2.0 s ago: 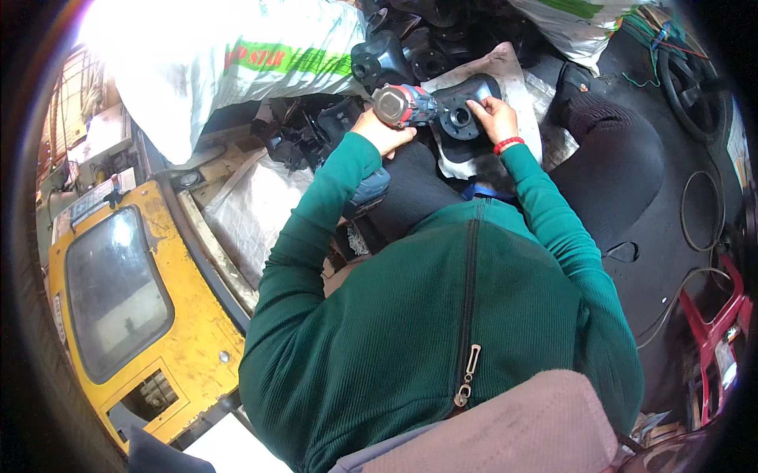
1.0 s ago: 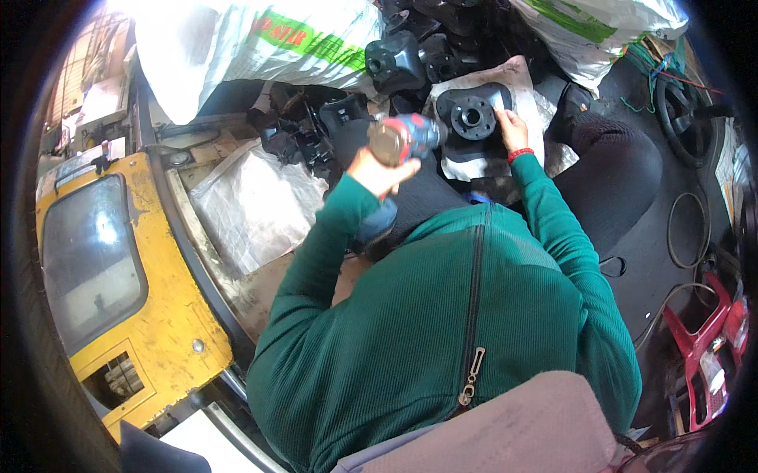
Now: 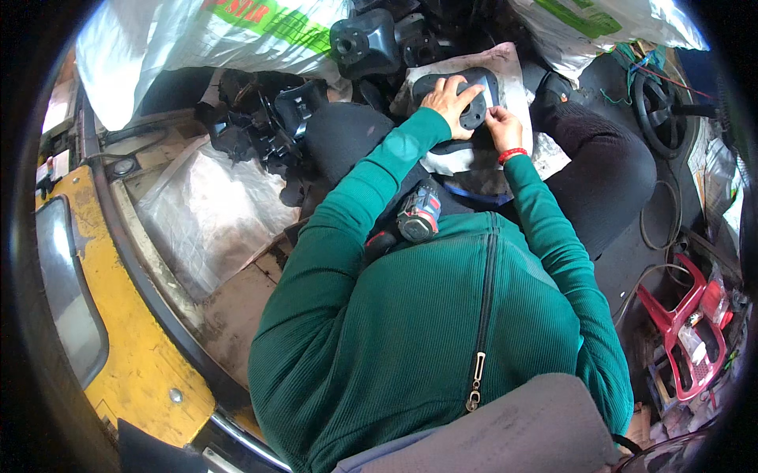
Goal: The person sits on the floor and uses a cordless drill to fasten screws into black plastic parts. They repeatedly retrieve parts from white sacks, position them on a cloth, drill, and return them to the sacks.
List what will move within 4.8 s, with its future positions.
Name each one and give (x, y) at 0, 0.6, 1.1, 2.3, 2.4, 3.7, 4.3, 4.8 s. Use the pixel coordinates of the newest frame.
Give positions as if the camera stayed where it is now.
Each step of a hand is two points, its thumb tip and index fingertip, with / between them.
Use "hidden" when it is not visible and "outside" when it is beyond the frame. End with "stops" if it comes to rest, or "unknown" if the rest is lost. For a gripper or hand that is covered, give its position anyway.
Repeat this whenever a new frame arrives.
blue and red cordless drill: (418, 215) (418, 215) (418, 215) (418, 215) (418, 215) (418, 215) (418, 215) (383, 188)
handful of small screws: hidden hidden hidden hidden hidden hidden (518, 128) (492, 155)
left hand: (467, 130)/(482, 89) (466, 131)/(483, 92) (473, 141)/(466, 71) (472, 141)/(468, 73) (472, 141)/(468, 74) (470, 135)/(476, 76) (395, 192)/(407, 145) (401, 224)/(397, 205)
right hand: (484, 112)/(485, 114) (485, 112)/(485, 114) (488, 111)/(489, 113) (487, 115)/(489, 117) (487, 119)/(490, 121) (485, 109)/(488, 111) (523, 110)/(515, 103) (492, 137)/(485, 130)

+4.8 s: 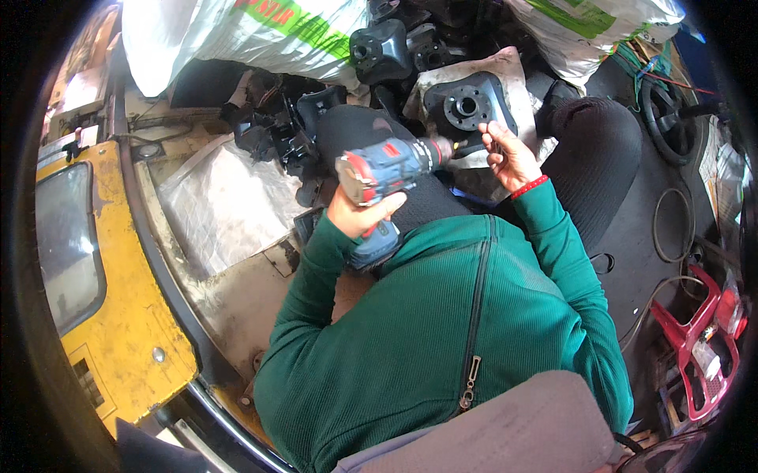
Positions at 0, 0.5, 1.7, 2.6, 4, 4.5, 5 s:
blue and red cordless drill: (385, 168) (383, 153) (404, 133) (408, 130) (432, 120) (444, 139) (418, 121)
left hand: (401, 203)/(399, 188) (401, 182)/(403, 175) (423, 156)/(400, 151) (422, 162)/(404, 151) (436, 150)/(422, 129) (449, 178)/(440, 142) (429, 160)/(419, 140)
right hand: (494, 130)/(488, 125) (485, 134)/(474, 136) (451, 121)/(432, 119) (494, 122)/(487, 128) (477, 113)/(480, 121) (513, 121)/(497, 102) (494, 120)/(480, 107)

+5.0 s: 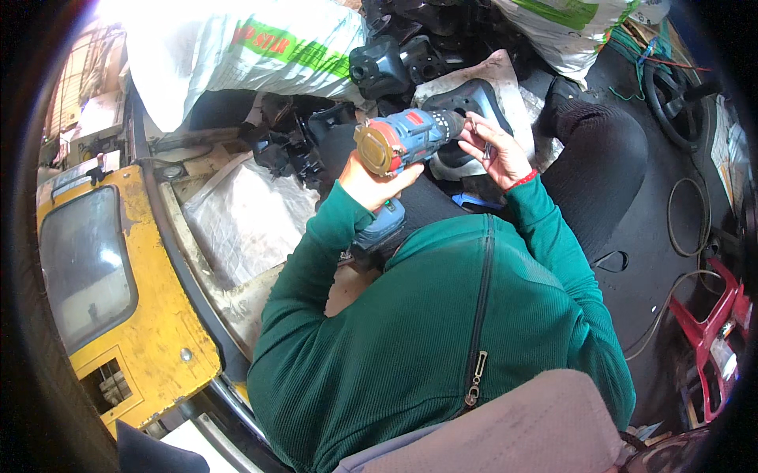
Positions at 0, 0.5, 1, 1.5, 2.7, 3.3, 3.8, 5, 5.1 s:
blue and red cordless drill: (403, 140) (404, 158) (421, 168) (427, 131) (430, 125) (417, 158) (395, 159) (409, 121) (411, 119)
handful of small screws: (487, 149) (482, 153) (484, 159) hidden hidden (492, 146) (471, 136) hidden hidden
left hand: (416, 174)/(407, 157) (422, 188)/(406, 169) (427, 195)/(416, 160) (434, 161)/(421, 141) (432, 159)/(425, 138) (426, 194)/(417, 163) (411, 192)/(401, 176) (419, 155)/(405, 134) (420, 150)/(406, 129)
right hand: (482, 128)/(470, 116) (480, 127)/(467, 126) (478, 132)/(466, 133) (467, 136)/(472, 138) (482, 135)/(483, 135) (488, 129)/(475, 112) (479, 130)/(467, 126) (486, 125)/(486, 130) (481, 123)/(484, 128)

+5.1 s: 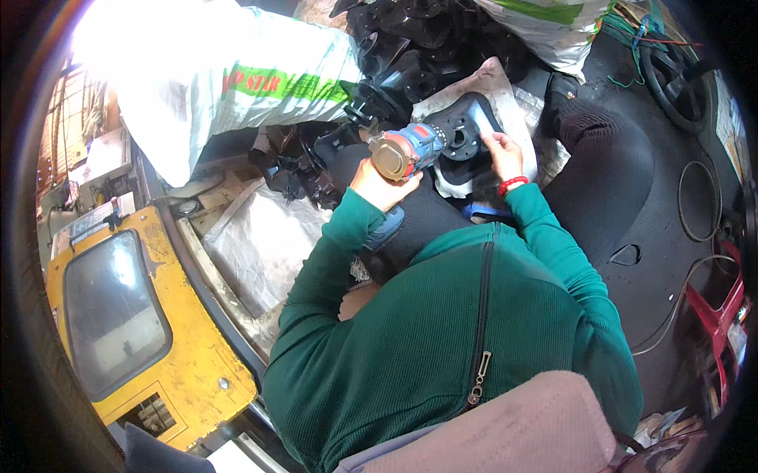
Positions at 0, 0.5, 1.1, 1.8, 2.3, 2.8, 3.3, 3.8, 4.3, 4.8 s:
blue and red cordless drill: (407, 150) (423, 121) (427, 121) (423, 222) (429, 249) stops
square black plastic part with disc: (464, 135) (467, 134) (466, 139) (467, 135) (350, 39) hidden hidden hidden hidden hidden
square black plastic part: hidden hidden hidden hidden hidden hidden hidden (149, 80) (386, 94) (455, 138)
round black disc with holes: hidden hidden hidden hidden hidden hidden hidden hidden (594, 0) (482, 129)
left hand: (420, 179)/(405, 158) (424, 154)/(414, 133) (424, 153)/(421, 134) (427, 244)/(421, 213) (300, 202)/(286, 179) (239, 61)/(231, 55) (233, 68)/(218, 73) (161, 80)/(151, 87) (443, 84)/(443, 58) (484, 176)/(484, 149)
right hand: (481, 135)/(484, 139) (469, 139)/(477, 141) (468, 145)/(472, 149) (474, 114)/(482, 124) (378, 9)/(378, 12) outside unknown

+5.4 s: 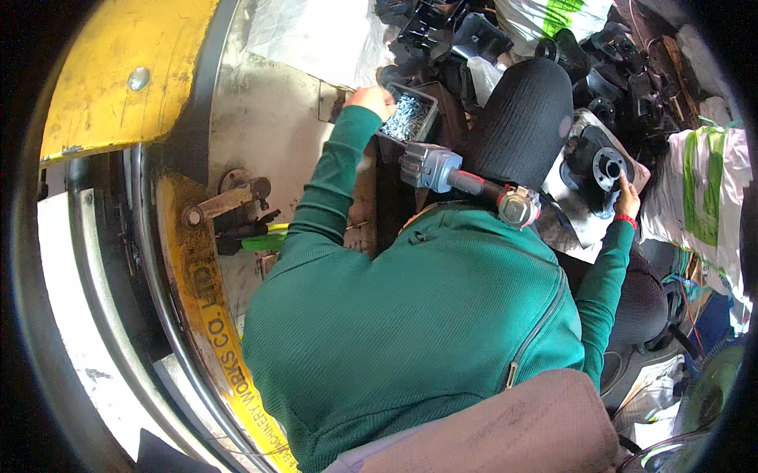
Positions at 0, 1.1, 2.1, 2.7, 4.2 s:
blue and red cordless drill: (515, 205) (515, 205) (584, 168) (585, 191) (615, 123)
handful of small screws: hidden (615, 196) (601, 192) (594, 196) hidden
left hand: (395, 109)/(388, 103) (461, 164)/(483, 148) (565, 198)/(570, 169) (555, 204)/(590, 169) (593, 142)/(592, 123)
right hand: (618, 174)/(616, 179) (627, 196)/(625, 173) (620, 181)/(610, 159) (614, 181)/(603, 164) (615, 170)/(603, 179)

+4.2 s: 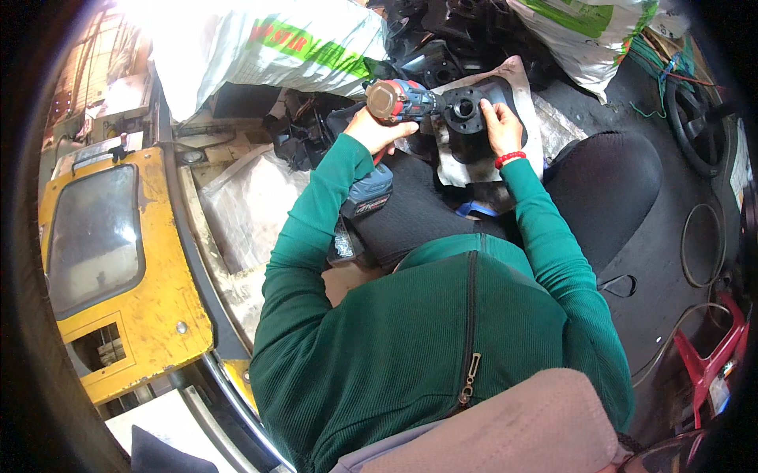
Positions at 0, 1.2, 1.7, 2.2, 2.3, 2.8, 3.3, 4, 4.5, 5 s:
blue and red cordless drill: (399, 102) (414, 85) (422, 94) (401, 106) (412, 125) (427, 157) (399, 152) (391, 150) (387, 138) (416, 117)
handful of small screws: hidden hidden hidden hidden (514, 136) (510, 132) (496, 148) (492, 152) hidden hidden
left hand: (414, 131)/(407, 115) (420, 114)/(411, 101) (423, 116)/(419, 99) (419, 138)/(410, 119) (425, 160)/(419, 133) (436, 195)/(428, 156) (414, 188)/(406, 157) (405, 186)/(399, 163) (403, 170)/(395, 159) (420, 147)/(412, 131)
right hand: (482, 103)/(490, 119) (481, 120)/(493, 130) (484, 121)/(494, 131) (506, 108)/(506, 112) (519, 111)/(508, 107) (514, 112)/(497, 101) (490, 124)/(483, 119) (480, 127)/(473, 122) (507, 116)/(502, 122) (486, 111)/(491, 126)

